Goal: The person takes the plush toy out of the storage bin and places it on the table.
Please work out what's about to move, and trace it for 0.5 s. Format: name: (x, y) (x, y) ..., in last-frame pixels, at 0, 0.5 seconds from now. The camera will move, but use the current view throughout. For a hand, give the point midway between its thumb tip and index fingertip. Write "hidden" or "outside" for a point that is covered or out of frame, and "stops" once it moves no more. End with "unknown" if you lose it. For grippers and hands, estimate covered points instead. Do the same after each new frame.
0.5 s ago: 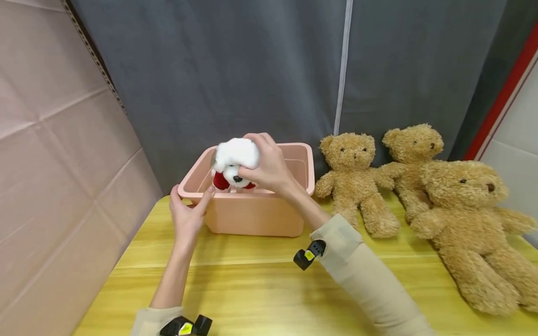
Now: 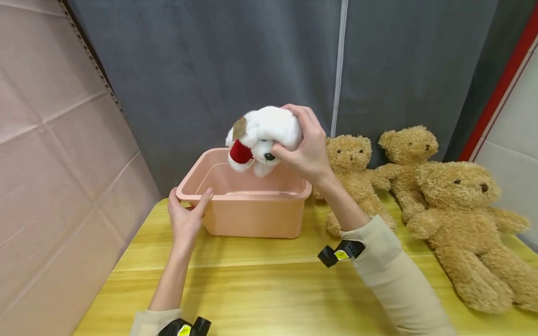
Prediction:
white plush dog in red shirt: (261, 140) (310, 127)
right hand: (278, 126) (333, 104)

